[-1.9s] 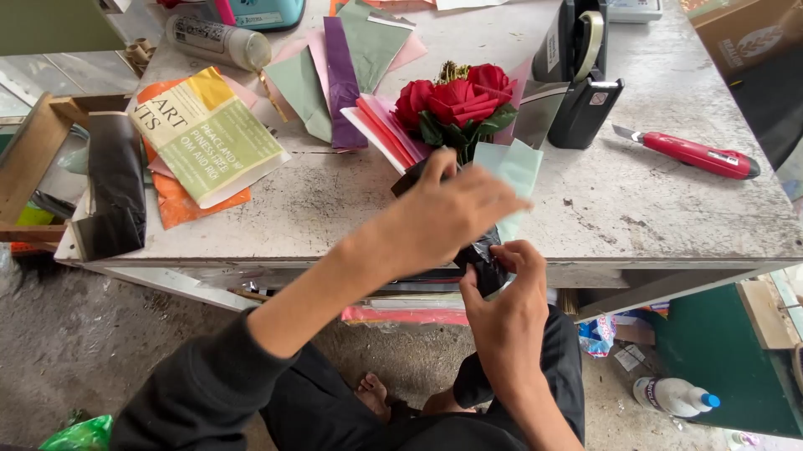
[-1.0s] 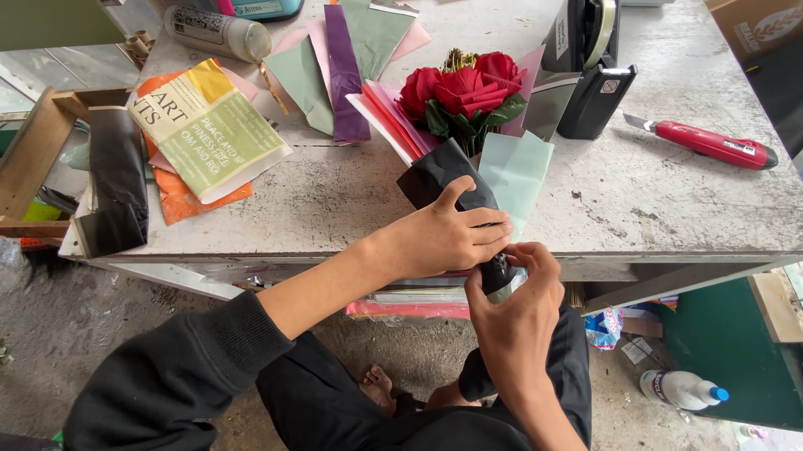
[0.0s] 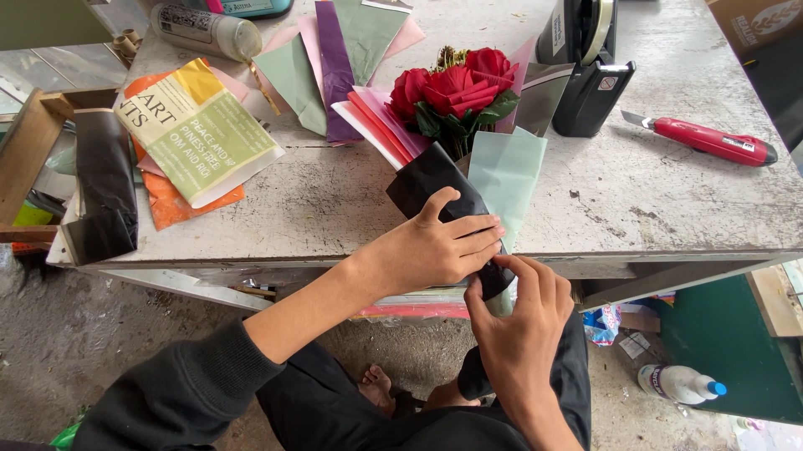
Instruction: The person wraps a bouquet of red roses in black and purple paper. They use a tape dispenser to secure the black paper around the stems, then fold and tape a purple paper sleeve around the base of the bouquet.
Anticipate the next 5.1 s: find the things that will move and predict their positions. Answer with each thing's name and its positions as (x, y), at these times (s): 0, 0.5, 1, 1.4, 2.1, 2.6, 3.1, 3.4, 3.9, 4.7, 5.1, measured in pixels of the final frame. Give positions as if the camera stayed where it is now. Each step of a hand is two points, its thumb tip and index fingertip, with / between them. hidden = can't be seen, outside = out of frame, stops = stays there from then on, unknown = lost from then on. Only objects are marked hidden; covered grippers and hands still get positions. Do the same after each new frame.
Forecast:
bouquet of red roses wrapped in paper: (455, 162) (455, 161) (455, 163) (454, 164) (458, 162) (459, 164) (459, 164) (458, 164) (467, 159) stops
left hand: (472, 239)/(491, 244) (471, 240)/(491, 247) (476, 242)/(493, 247) (477, 243)/(495, 242) (485, 248)/(501, 247) (490, 246)/(504, 248) (495, 249)/(482, 252) (487, 240)/(478, 252) (528, 227)/(541, 228) (544, 252)/(558, 214) (545, 255)/(555, 216)
right hand: (482, 281)/(499, 260) (480, 280)/(502, 260) (480, 283)/(498, 260) (479, 282)/(497, 261) (481, 284)/(527, 264) (483, 288)/(531, 269) (477, 289)/(529, 266) (473, 300)/(516, 281) (542, 274)/(566, 243) (566, 254)/(580, 240) (568, 252)/(580, 240)

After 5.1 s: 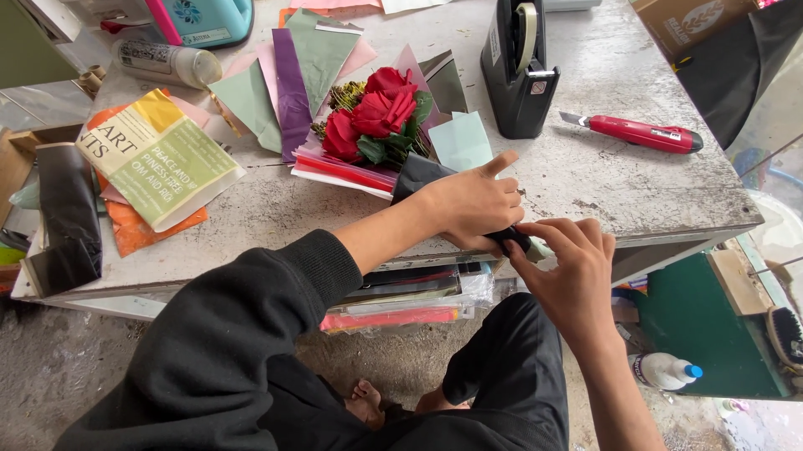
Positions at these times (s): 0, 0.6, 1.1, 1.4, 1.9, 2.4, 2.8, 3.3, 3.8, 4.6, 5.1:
bouquet of red roses wrapped in paper: (418, 160) (417, 158) (419, 156) (417, 153) (418, 153) (427, 137) (424, 123) (425, 122) (422, 118) (422, 110) (422, 109)
strip of clear tape: hidden hidden hidden hidden hidden hidden hidden (543, 57) (572, 113) (569, 141) (563, 140)
left hand: (498, 250)/(504, 212) (496, 247)/(504, 210) (500, 246)/(507, 212) (502, 246)/(506, 213) (507, 243)/(503, 212) (536, 197)/(505, 172) (546, 165)/(508, 148) (544, 166)/(510, 147) (548, 157)/(514, 137) (552, 146)/(515, 125) (552, 143)/(518, 123)
right hand: (509, 244)/(519, 231) (509, 245)/(519, 231) (508, 241)/(521, 230) (509, 240)/(519, 230) (509, 239)/(520, 228) (597, 82)/(592, 87) (542, 55)/(595, 60) (539, 46)/(552, 66) (590, 119)/(588, 144) (584, 194)/(578, 204) (570, 203)/(565, 209)

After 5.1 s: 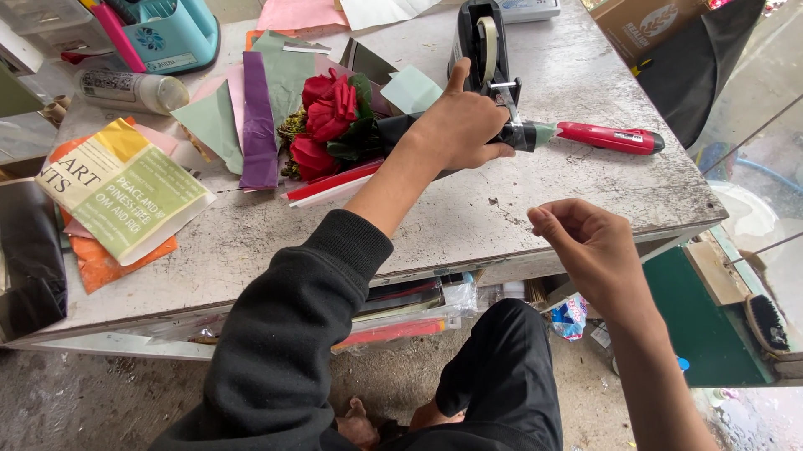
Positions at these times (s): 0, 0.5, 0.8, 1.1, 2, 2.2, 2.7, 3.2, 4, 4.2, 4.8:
strip of clear tape: (521, 153) (519, 140) (516, 135) (516, 136) (510, 120) (510, 118) (508, 115) (508, 133) stops
left hand: (515, 155)/(481, 136) (514, 161)/(480, 138) (514, 163)/(480, 138) (513, 166)/(478, 138) (511, 168)/(473, 147) (511, 167)/(474, 149) (512, 168)/(478, 147) (510, 170)/(499, 138) (516, 174)/(486, 156) stops
right hand: (532, 215)/(529, 220) (527, 195)/(529, 209) (518, 189)/(520, 201) (513, 185)/(516, 198) (515, 162)/(516, 173) (498, 143)/(507, 134) (511, 142)/(507, 127) (515, 126)/(503, 127) (518, 136)/(523, 98) (519, 136)/(522, 100) (520, 128)/(530, 90)

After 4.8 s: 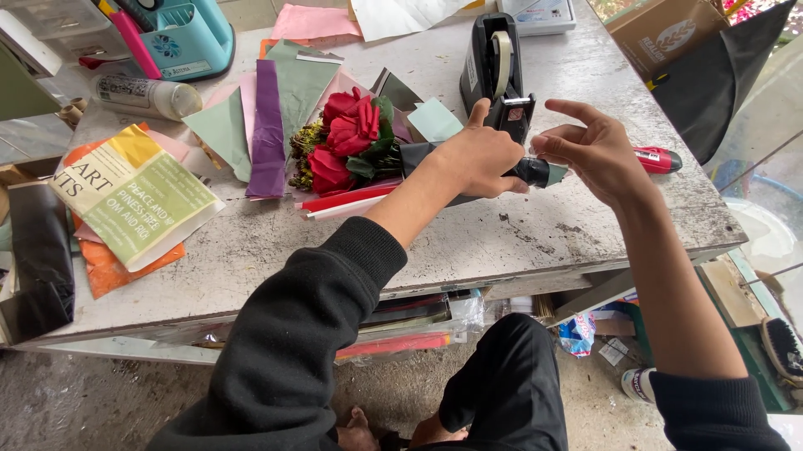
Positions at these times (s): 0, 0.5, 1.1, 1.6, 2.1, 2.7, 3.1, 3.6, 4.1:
strip of clear tape: (528, 153) (532, 151) (537, 158) (527, 124) (524, 123) (525, 125) stops
right hand: (536, 144)/(547, 105) (543, 149)/(570, 100) (549, 166)/(577, 93) (576, 120)/(576, 98) (528, 109)/(527, 98) (528, 117)/(528, 99) (519, 111)/(519, 106) (523, 106)/(518, 107) (526, 108)/(520, 111)

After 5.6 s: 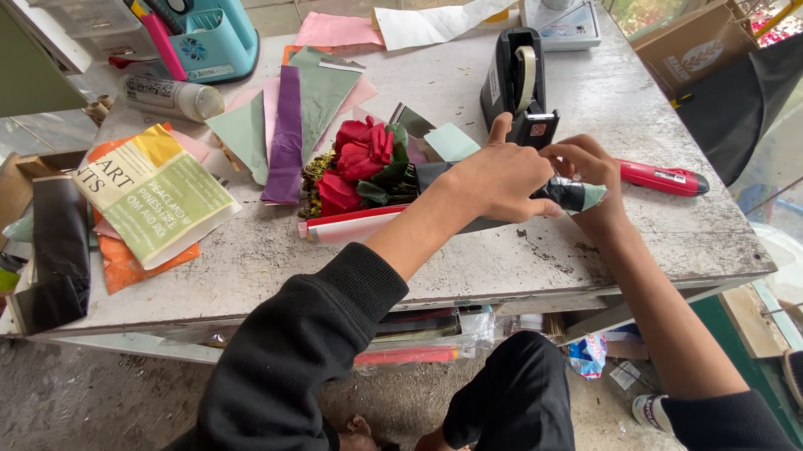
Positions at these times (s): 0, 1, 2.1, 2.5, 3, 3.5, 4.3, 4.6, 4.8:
bouquet of red roses wrapped in paper: (419, 174) (411, 177) (417, 192) (408, 236) (386, 261) (379, 267) (370, 272) (380, 265) (381, 262)
left hand: (562, 210)/(522, 201) (555, 205)/(518, 197) (546, 246)/(517, 215) (492, 332)/(512, 279) (340, 341)/(344, 325) (348, 323)/(362, 328) (377, 259)/(374, 246) (407, 233)/(393, 240) (409, 236)/(392, 240)
right hand: (543, 164)/(541, 155) (551, 226)/(546, 226) (662, 275)/(639, 235) (530, 332)/(536, 301) (448, 404)/(466, 385) (431, 412)/(452, 394) (425, 224)/(437, 224) (424, 223)/(445, 236) (432, 218)/(455, 240)

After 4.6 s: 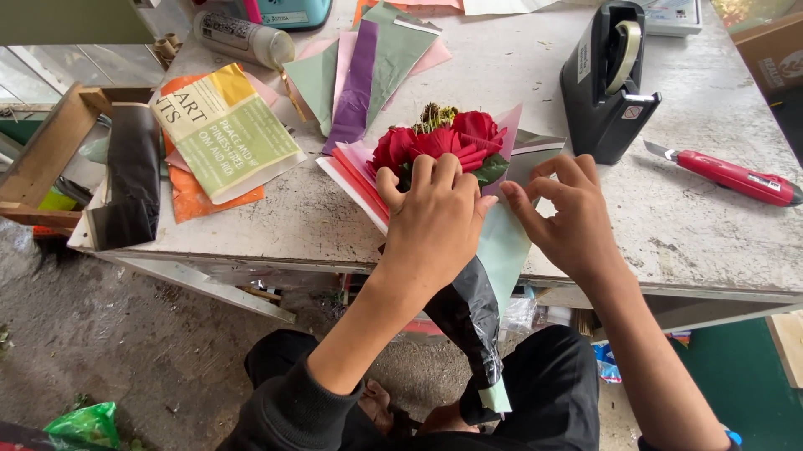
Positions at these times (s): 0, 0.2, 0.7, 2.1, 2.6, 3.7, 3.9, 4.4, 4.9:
left hand: (486, 196)/(467, 202) (485, 200)/(466, 202) (482, 204)/(466, 204) (498, 212)/(473, 202) (457, 339)/(468, 310) (462, 368)/(499, 348) (456, 374)/(496, 351) stops
right hand: (502, 189)/(518, 207) (511, 185)/(527, 212) (513, 184)/(519, 211) (512, 179)/(528, 203) (488, 197)/(510, 215) (486, 194)/(490, 201) (476, 218)/(483, 213) (481, 204)/(489, 212) (508, 224)/(520, 220)

